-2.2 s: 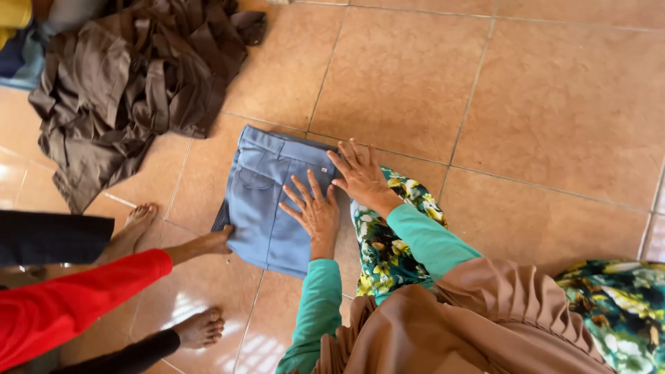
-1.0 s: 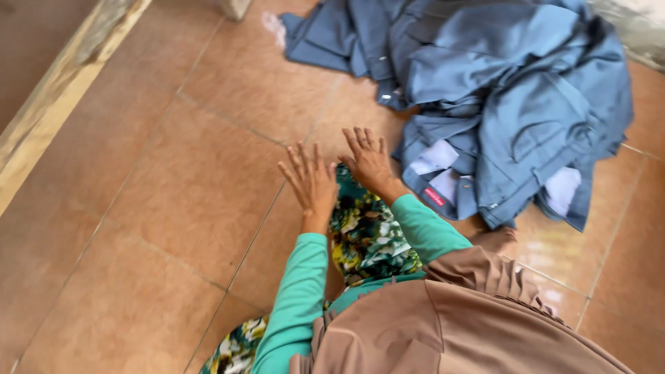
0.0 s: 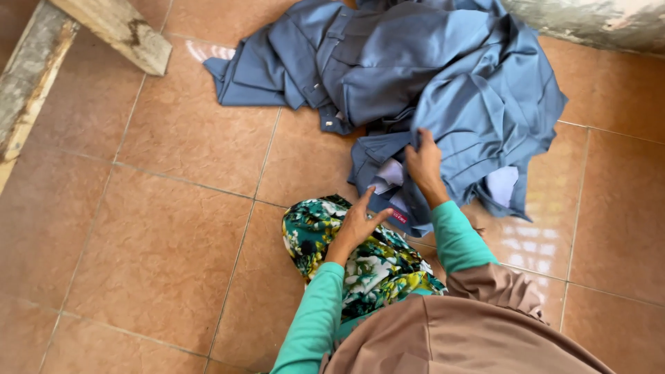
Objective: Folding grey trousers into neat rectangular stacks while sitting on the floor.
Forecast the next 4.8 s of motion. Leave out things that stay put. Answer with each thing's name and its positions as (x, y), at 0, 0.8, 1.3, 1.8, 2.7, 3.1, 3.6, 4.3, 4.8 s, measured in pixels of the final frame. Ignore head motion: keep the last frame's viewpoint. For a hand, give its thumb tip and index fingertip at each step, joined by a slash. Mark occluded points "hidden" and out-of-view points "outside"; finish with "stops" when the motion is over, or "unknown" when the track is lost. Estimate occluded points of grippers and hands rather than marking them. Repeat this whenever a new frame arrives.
grey-blue trousers: (483, 130) (339, 142) (336, 142) (285, 189) (274, 207) (273, 212) (243, 227) (187, 263) (213, 277)
left hand: (393, 209)/(373, 186) (283, 266)/(234, 253) (247, 256)/(238, 245) (199, 362)/(209, 357) outside/(213, 371) (203, 359)/(220, 359) outside outside outside
right hand: (410, 145)/(418, 128) (345, 187)/(337, 159) (293, 128)/(296, 128) (183, 267)/(174, 256) (225, 354)/(208, 355) (233, 341)/(208, 357) (229, 300)/(232, 301) (212, 271)/(211, 268) (231, 319)/(236, 317)

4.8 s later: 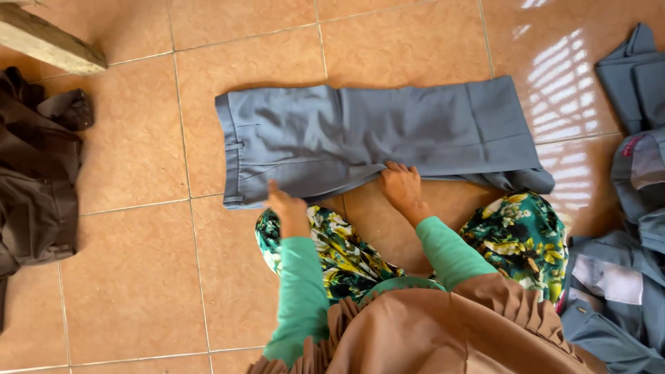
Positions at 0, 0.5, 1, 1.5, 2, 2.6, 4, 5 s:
grey-blue trousers: (379, 133) (380, 132) (354, 132) (381, 125) (335, 154) stops
left hand: (286, 167)/(294, 186) (315, 149)/(326, 155) (262, 144)/(284, 143) (246, 127)/(268, 128) (184, 188)/(197, 175) (341, 206)/(344, 177) (334, 200)/(333, 199) (331, 206)/(331, 202)
right hand: (385, 176)/(385, 179) (390, 180)/(395, 176) (461, 145)/(461, 138) (539, 105)/(542, 99) (418, 196)/(415, 194) (449, 163)/(451, 169) (466, 161)/(469, 156) (459, 132)/(464, 129)

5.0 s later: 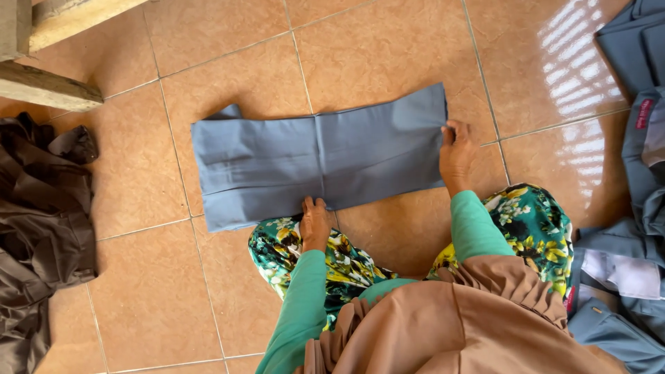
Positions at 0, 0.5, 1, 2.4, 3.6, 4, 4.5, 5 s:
grey-blue trousers: (320, 159) (322, 162) (383, 154) (341, 154) (371, 155) (372, 157) (344, 177) (356, 156)
left hand: (322, 213)/(321, 210) (319, 217)/(321, 197) (381, 204)/(392, 182) (341, 194)/(337, 173) (313, 191)/(305, 187) (332, 197)/(310, 194) (319, 208)/(314, 197) (394, 182)/(398, 198)
right hand: (444, 127)/(448, 124) (426, 150)/(451, 133) (526, 131)/(534, 104) (452, 158)/(459, 143) (412, 201)/(412, 179) (398, 222)/(408, 181) (407, 216)/(396, 189) (392, 212)/(388, 204)

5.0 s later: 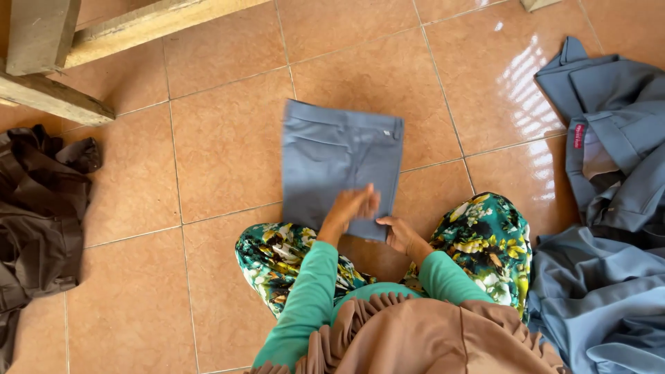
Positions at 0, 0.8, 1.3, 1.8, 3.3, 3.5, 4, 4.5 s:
grey-blue trousers: (341, 166) (350, 192) (205, 221) (208, 286) (200, 282) (197, 288) stops
left hand: (373, 182)/(377, 199) (336, 218)/(324, 214) (180, 261)/(169, 258) (227, 337)/(217, 350) (242, 280)/(211, 279) (235, 274)/(206, 275) (227, 265)/(201, 267) (249, 224)/(223, 216)
right hand: (373, 217)/(371, 213) (409, 172)/(411, 177) (238, 154)/(247, 139) (230, 242)/(241, 222) (242, 224)/(242, 220) (229, 235)/(219, 222) (220, 258)/(207, 240) (261, 221)/(256, 198)

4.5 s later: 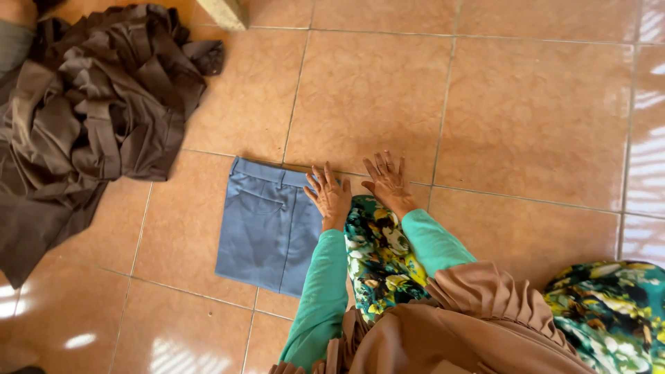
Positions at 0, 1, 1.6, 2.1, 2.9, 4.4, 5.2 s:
left hand: (348, 182)/(325, 164) (593, 233)/(598, 198) outside outside (631, 266)/(604, 238) (570, 212)/(557, 209) (626, 228)/(582, 229)
right hand: (361, 184)/(364, 159) (632, 242)/outside outside outside (601, 331)/(653, 297) outside (589, 241)/(601, 233)

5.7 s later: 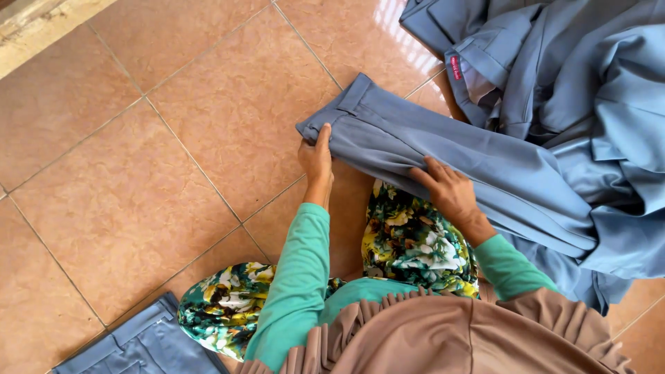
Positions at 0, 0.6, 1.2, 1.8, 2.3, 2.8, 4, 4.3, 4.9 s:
grey-blue trousers: (468, 171) (410, 154) (326, 176) (306, 182) (241, 207) (232, 209) (215, 195) stops
left hand: (330, 122)/(321, 129) (252, 115)/(246, 124) (134, 258)/(146, 271) (225, 209)/(248, 215) (145, 274)/(170, 275) (230, 220)/(251, 223) (209, 239)/(230, 245) (200, 227)/(199, 243) (152, 234)/(150, 236)
right hand: (430, 174)/(415, 172) (361, 169)/(366, 169) (275, 221)/(275, 220) (297, 212)/(297, 214) (315, 208)/(318, 209) (316, 212)/(319, 214) (369, 163)/(369, 164) (368, 157)/(370, 135) (366, 163)/(372, 146)

